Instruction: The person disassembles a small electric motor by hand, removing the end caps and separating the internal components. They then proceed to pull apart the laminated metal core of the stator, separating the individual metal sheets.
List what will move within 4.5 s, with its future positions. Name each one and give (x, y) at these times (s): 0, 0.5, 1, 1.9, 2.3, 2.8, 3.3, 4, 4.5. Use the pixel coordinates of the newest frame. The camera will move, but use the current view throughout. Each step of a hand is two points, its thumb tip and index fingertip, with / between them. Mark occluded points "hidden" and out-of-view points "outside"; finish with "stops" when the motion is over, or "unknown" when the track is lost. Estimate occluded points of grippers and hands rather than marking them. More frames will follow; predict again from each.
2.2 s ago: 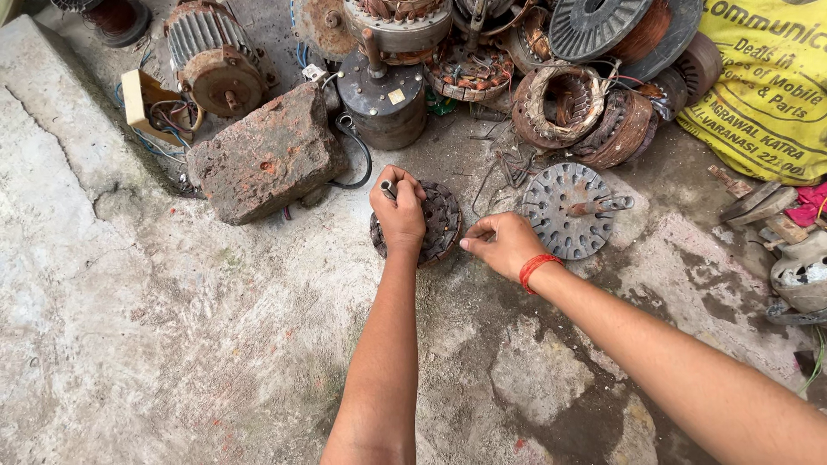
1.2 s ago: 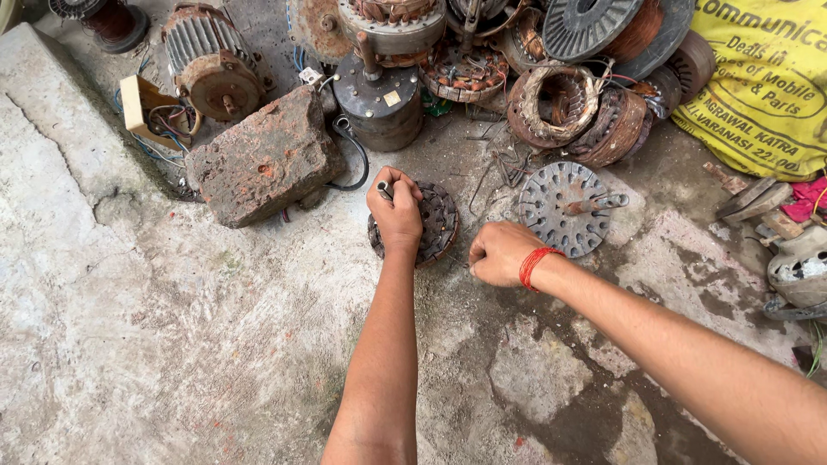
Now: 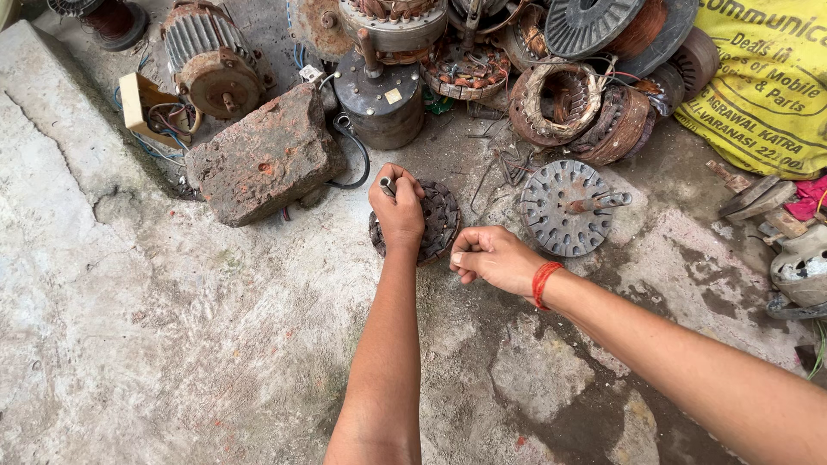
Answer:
rusty round stator core with shaft: (417, 222) (416, 224) (429, 241) (422, 246) (420, 241) stops
right hand: (454, 257)/(456, 265) (449, 244)/(449, 250) (463, 227)/(463, 230) (448, 220)/(444, 207) (476, 254)/(466, 245) (474, 297)/(471, 301) (459, 268)/(460, 276) (480, 157)/(474, 177) (470, 262)/(469, 270)

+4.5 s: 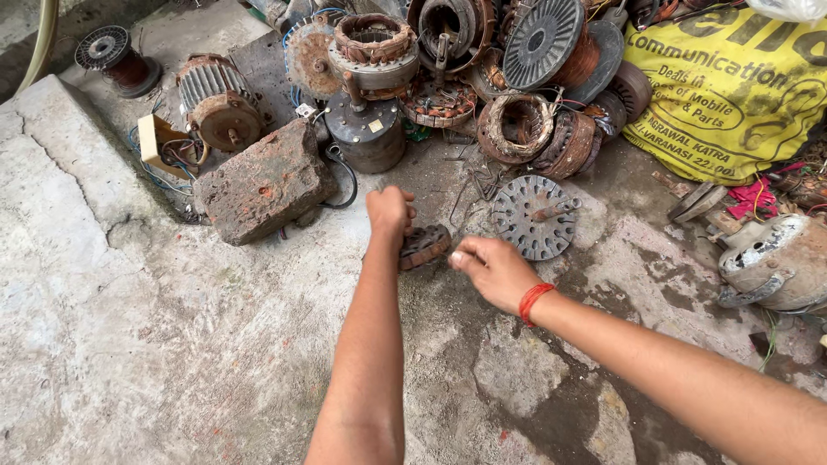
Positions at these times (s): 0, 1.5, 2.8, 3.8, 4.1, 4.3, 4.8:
left hand: (395, 193)/(409, 197) (412, 196)/(420, 209) (411, 193)/(422, 205) (403, 191)/(403, 202) (407, 190)/(414, 205) (405, 190)/(406, 203) (405, 183)/(415, 196)
right hand: (451, 261)/(452, 269) (483, 220)/(495, 203) (438, 277)/(439, 245) (441, 276)/(436, 248) (442, 272)/(438, 248) (443, 274)/(440, 247) (438, 261)/(437, 231)

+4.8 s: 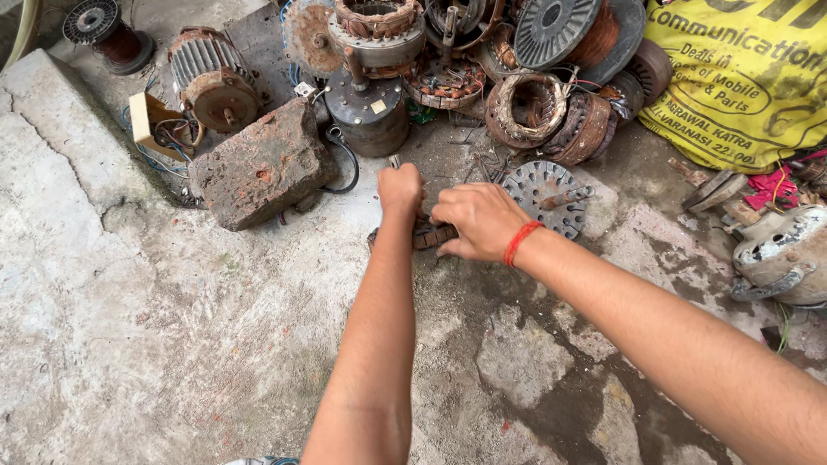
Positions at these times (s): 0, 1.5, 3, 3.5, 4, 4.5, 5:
rusty round stator core with shaft: (417, 232) (427, 192) (431, 194) (437, 197) (442, 197) (444, 196) (447, 191)
left hand: (409, 170)/(420, 183) (428, 207)/(415, 169) (433, 207)/(424, 167) (441, 212)/(430, 167) (448, 203)/(451, 163) stops
right hand: (444, 254)/(443, 222) (432, 203)/(443, 174) (431, 204)/(435, 171) (441, 202)/(448, 175) (461, 201)/(469, 178) (461, 205)/(469, 177) (457, 210)/(475, 158)

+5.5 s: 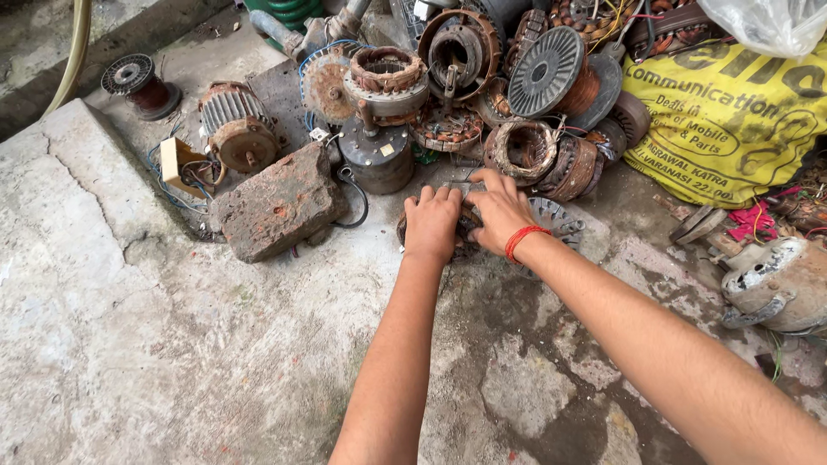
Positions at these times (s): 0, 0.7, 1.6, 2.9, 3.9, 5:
left hand: (453, 244)/(455, 204) (458, 233)/(455, 208) (454, 232)/(451, 205) (448, 233)/(453, 199) (460, 226)/(451, 202) (454, 228)/(442, 202)
right hand: (471, 242)/(467, 204) (466, 241)/(473, 218) (465, 237)/(467, 212) (464, 229)/(460, 199) stops

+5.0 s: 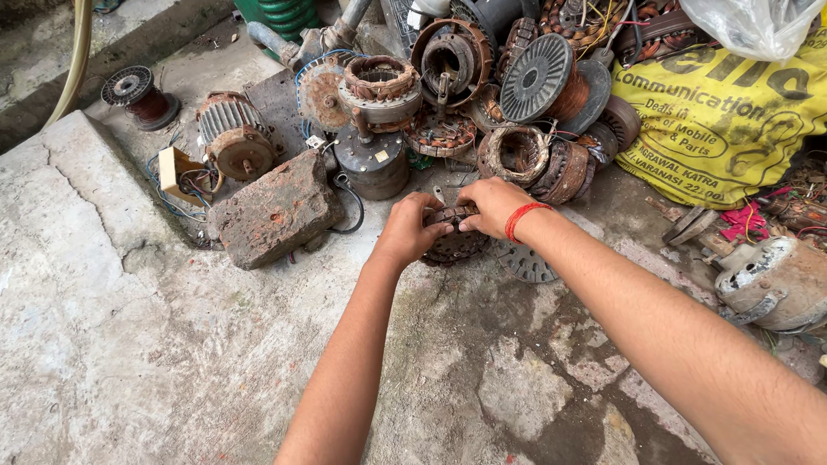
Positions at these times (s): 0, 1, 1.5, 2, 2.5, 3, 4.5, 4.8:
left hand: (449, 232)/(438, 207) (448, 233)/(437, 210) (439, 246)/(427, 217) (442, 250)/(429, 227) (448, 246)/(437, 225) (445, 245)/(438, 222) (455, 249)/(443, 213) (454, 252)/(444, 216)
right hand: (461, 230)/(462, 205) (462, 229)/(461, 205) (463, 227)/(462, 203) (453, 244)/(447, 215) (461, 248)/(460, 222) (459, 246)/(461, 218) (469, 242)/(465, 214) (465, 239)/(466, 213)

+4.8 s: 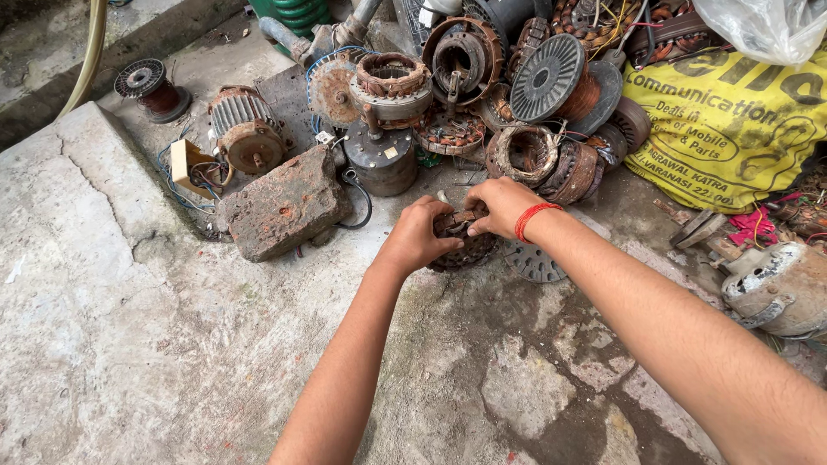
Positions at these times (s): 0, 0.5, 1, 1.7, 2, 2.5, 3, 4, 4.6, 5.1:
left hand: (460, 249)/(451, 213) (462, 242)/(452, 212) (459, 238)/(449, 212) (459, 237)/(448, 212) (460, 238)/(449, 212) (458, 239)/(455, 210) (460, 235)/(457, 206) (460, 224)/(459, 197) (470, 235)/(461, 207) (474, 251)/(465, 224)
right hand: (472, 236)/(473, 210) (471, 235)/(471, 208) (469, 236)/(471, 211) (470, 234)/(471, 211) (469, 233)/(471, 209) (467, 234)/(468, 205) (470, 225)/(471, 212) (476, 210)/(473, 204) (481, 214)/(482, 221) (485, 225)/(485, 232)

